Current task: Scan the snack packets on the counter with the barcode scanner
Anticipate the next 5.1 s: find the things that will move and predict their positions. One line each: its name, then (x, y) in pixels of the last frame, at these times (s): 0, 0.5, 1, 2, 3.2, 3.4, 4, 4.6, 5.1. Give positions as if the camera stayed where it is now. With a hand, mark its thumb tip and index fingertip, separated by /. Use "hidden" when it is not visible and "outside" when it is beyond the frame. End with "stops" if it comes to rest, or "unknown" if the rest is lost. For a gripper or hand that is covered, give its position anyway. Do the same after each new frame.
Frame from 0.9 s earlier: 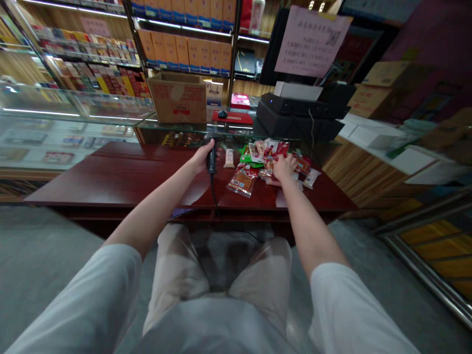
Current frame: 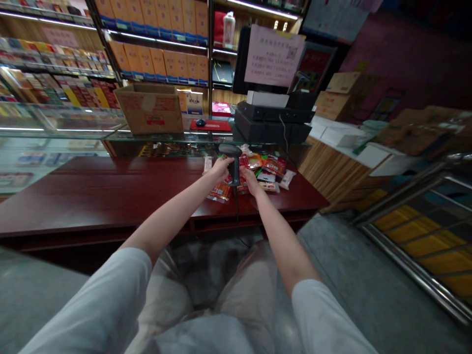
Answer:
gray barcode scanner: (233, 161) (250, 168) (259, 171) (220, 171) (232, 168) stops
red and clear spicy stick packet: (243, 179) (243, 179) (239, 179) (183, 152) (172, 157) (169, 158) (152, 156) stops
left hand: (237, 157)/(233, 157) (238, 172)/(236, 167) (237, 177)/(230, 172) (188, 158)/(191, 155) unknown
right hand: (240, 168)/(235, 172) (249, 171)/(246, 171) (260, 168)/(255, 173) (219, 172)/(216, 175) (230, 168)/(228, 169) (230, 167)/(230, 168) stops

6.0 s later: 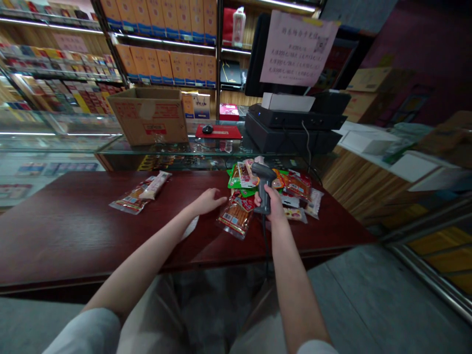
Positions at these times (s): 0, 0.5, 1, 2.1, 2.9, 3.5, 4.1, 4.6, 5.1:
gray barcode scanner: (264, 184) (262, 184) (257, 187) (266, 184) (271, 184) (262, 187) (252, 192) (275, 179) (286, 180)
green snack packet: (234, 178) (235, 176) (211, 179) (162, 186) (171, 192) stops
long white nougat bar: hidden hidden hidden hidden (240, 168) (225, 173) (213, 182) (159, 181) (152, 187)
left hand: (223, 196)/(219, 192) (235, 183)/(230, 181) (201, 188)/(198, 182) (152, 187)/(148, 182) (246, 176)/(240, 168) (230, 175)/(226, 172) (209, 190)/(210, 182) (166, 194)/(165, 181) (258, 173)/(247, 163)
right hand: (264, 185)/(262, 188) (263, 185)/(261, 186) (255, 188)/(256, 190) (265, 185)/(263, 186) (273, 183)/(267, 184) (260, 187)/(258, 189) (248, 194)/(249, 194) (274, 180)/(271, 180) (286, 181)/(278, 180)

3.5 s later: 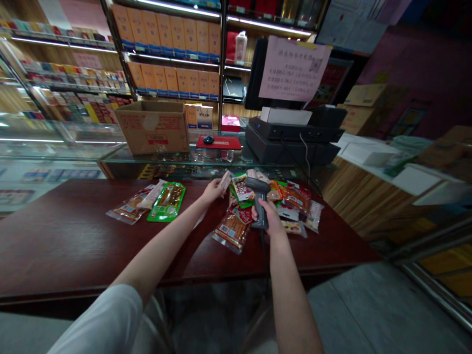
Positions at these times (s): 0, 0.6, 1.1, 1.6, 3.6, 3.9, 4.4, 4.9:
gray barcode scanner: (260, 199) (250, 204) (274, 191) (284, 192) (275, 198) (275, 198) (262, 204) (264, 204)
long white nougat bar: (223, 184) (209, 194) (157, 191) (149, 197) stops
white wrapped snack bar: (253, 178) (253, 178) (253, 178) (255, 177) (161, 193) stops
white packet with dark snack: (243, 189) (243, 189) (243, 189) hidden hidden (236, 186) (212, 201) (199, 204)
left hand: (229, 186)/(225, 183) (206, 201)/(209, 193) (164, 204)/(164, 190) (257, 184)/(246, 174) unknown
right hand: (258, 199)/(256, 200) (246, 206)/(247, 206) (273, 192)/(270, 192) (284, 193)/(276, 192) (274, 198)/(269, 197) (274, 198)/(270, 198) (260, 206)/(256, 205) (261, 205)/(256, 205)

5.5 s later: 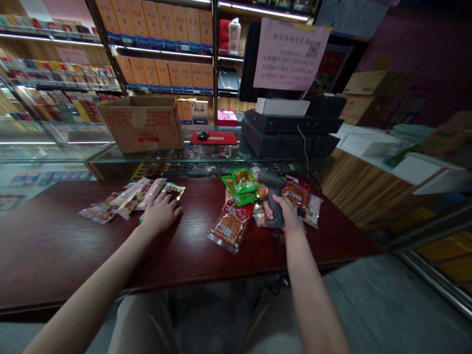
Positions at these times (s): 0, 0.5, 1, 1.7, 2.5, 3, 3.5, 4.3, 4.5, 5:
gray barcode scanner: (274, 194) (278, 192) (274, 194) (260, 204) (309, 175) (291, 194) (290, 187) (246, 190) (257, 186) (260, 186)
green snack packet: (244, 181) (247, 178) (235, 180) (205, 205) (169, 188) (153, 189) stops
green snack packet: (240, 195) (240, 195) (240, 195) (240, 195) (240, 195) (237, 188) (209, 184) (193, 182) (170, 193) (165, 189)
left hand: (178, 207)/(178, 201) (242, 184)/(231, 184) (234, 194)/(232, 185) (202, 217)/(207, 202) (173, 196)/(168, 186) (239, 193)/(232, 191) (210, 190)/(205, 179) (193, 190)/(193, 177) (161, 186)/(158, 173) (186, 197)/(183, 194)
right hand: (271, 196)/(271, 197) (277, 194)/(275, 195) (274, 195)/(273, 197) (257, 206)/(255, 204) (307, 176)/(302, 174) (288, 194)/(285, 191) (285, 190)/(284, 185) (239, 185)/(240, 185) (253, 184)/(253, 185) (256, 186)/(256, 186)

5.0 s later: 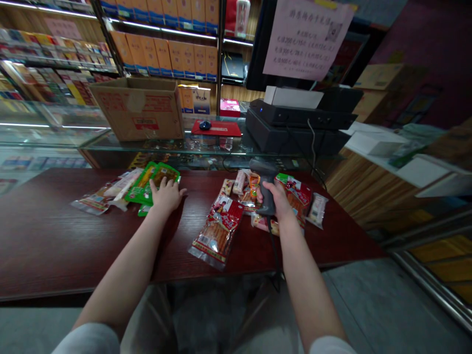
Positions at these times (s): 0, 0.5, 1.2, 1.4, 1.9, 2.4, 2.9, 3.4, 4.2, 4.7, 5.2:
gray barcode scanner: (266, 183) (266, 185) (253, 191) (248, 194) (251, 192) (268, 184) (275, 185) (240, 197) (251, 191) (257, 193) (246, 198)
green snack packet: (164, 182) (178, 188) stops
long white nougat bar: (226, 188) (228, 186) (185, 172) (183, 175) (167, 169) (160, 189) stops
small white snack bar: (240, 181) (240, 181) (240, 181) (240, 181) (240, 181) (240, 181) (240, 178) (199, 180) (149, 173) (148, 181) (148, 181)
red and clear spicy stick packet: (217, 231) (217, 231) (217, 231) (217, 231) (217, 231) (217, 231) (217, 231) (217, 231) (217, 231) (208, 209) (200, 174)
left hand: (186, 190)/(183, 187) (233, 192)/(224, 189) (188, 174)/(185, 167) (187, 180)/(185, 164) (176, 175)/(168, 157) (196, 179)/(193, 169) (230, 187)/(227, 183) (195, 191)/(196, 179) (162, 182)/(152, 172) (211, 205)/(202, 191) (198, 171)/(184, 167)
right hand: (262, 183)/(262, 183) (262, 183)/(260, 182) (252, 190)/(246, 190) (245, 193)/(241, 191) (247, 192)/(244, 190) (266, 182)/(264, 182) (273, 179)/(271, 181) (236, 197)/(232, 195) (247, 188)/(241, 191) (252, 187)/(246, 188) (241, 197)/(238, 197)

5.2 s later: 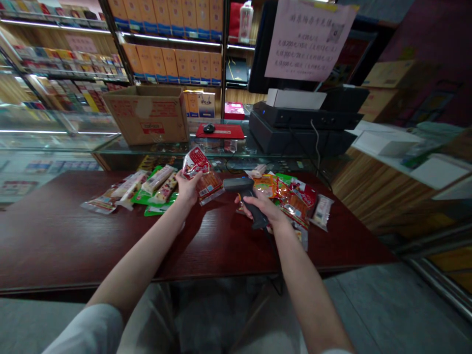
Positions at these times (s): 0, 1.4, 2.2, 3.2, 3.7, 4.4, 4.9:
gray barcode scanner: (248, 199) (288, 182) (249, 195) (323, 195) (305, 196) (288, 191) (262, 194)
red and clear spicy stick packet: (203, 175) (170, 184) stops
small white snack bar: (257, 172) (256, 170) (211, 177) (159, 170) stops
orange snack packet: (265, 186) (265, 186) (265, 186) (265, 186) (254, 183) (215, 173) (219, 173)
left hand: (201, 172)/(188, 169) (261, 173)/(248, 172) (204, 189)/(205, 178) (230, 182)/(221, 175) (247, 188)/(243, 179) (217, 173)/(222, 177) (224, 186)/(212, 170)
right hand: (243, 198)/(240, 197) (287, 177)/(282, 178) (245, 196)/(242, 196) (320, 191)/(317, 194) (302, 190)/(301, 192) (282, 181)/(282, 180) (253, 186)/(255, 187)

